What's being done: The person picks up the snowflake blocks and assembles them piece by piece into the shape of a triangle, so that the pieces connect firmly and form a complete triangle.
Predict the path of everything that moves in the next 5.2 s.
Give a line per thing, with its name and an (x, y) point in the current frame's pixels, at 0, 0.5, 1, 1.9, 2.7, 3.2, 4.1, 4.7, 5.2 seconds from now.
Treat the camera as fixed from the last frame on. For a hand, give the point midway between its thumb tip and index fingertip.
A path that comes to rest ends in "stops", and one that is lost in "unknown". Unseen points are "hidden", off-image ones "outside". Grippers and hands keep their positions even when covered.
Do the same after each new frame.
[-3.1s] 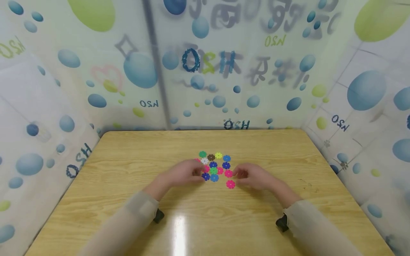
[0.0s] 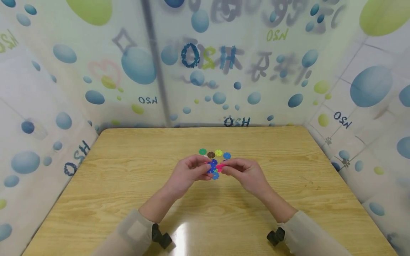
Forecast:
dark blue snowflake block: (211, 169) (212, 170) (212, 170) (213, 171) (213, 173) (211, 173) (211, 175) (212, 176) (210, 179)
pink snowflake block: (220, 166) (220, 167) (220, 168) (220, 169) (219, 170) (219, 171) (218, 173) stops
right hand: (218, 168) (218, 168) (218, 169) (218, 170) (217, 173) (217, 174) stops

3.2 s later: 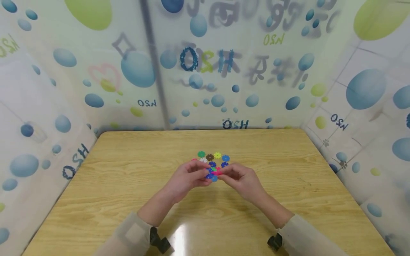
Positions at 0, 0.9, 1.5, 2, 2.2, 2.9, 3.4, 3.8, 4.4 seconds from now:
right hand: (216, 176) (215, 179) (216, 178) (215, 178) (214, 179) (227, 176) (226, 177) (226, 177) (228, 181)

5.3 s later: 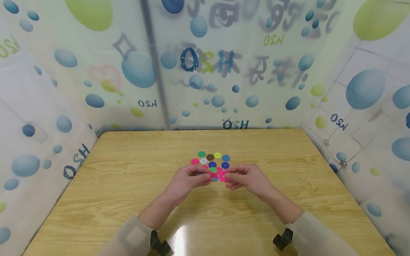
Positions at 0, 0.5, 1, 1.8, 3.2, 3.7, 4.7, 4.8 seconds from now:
pink snowflake block: (213, 175) (214, 176) (214, 177) (215, 178) (208, 175) (207, 175) (205, 171) (205, 171)
pink snowflake block: (222, 176) (221, 177) (221, 177) (220, 180) (215, 176) (214, 177) (211, 174) (211, 175)
left hand: (207, 175) (208, 176) (208, 177) (209, 179) (203, 175) (201, 176) stops

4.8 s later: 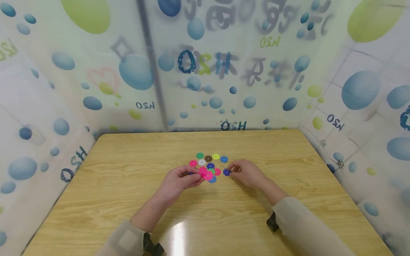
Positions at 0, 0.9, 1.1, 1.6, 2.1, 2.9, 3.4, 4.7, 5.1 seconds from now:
dark blue snowflake block: (227, 172) (228, 179) (228, 181) (221, 171) (219, 172) (217, 173) (217, 174) stops
left hand: (196, 176) (197, 174) (197, 174) (200, 173) (202, 172) (206, 176) (207, 177) (208, 180) (209, 180)
right hand: (225, 173) (226, 179) (225, 181) (219, 173) (216, 173) (215, 175) (215, 176) stops

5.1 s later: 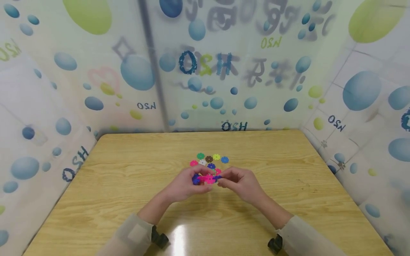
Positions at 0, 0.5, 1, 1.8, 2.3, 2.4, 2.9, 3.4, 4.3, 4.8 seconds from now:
light blue snowflake block: (225, 160) (225, 160) (225, 160) (224, 160) (227, 162) (228, 165) (232, 168) (235, 176) (226, 182) (225, 182)
right hand: (214, 180) (215, 179) (225, 166) (222, 158) (223, 162) (225, 163) (229, 167) (230, 175) (224, 179) (222, 179)

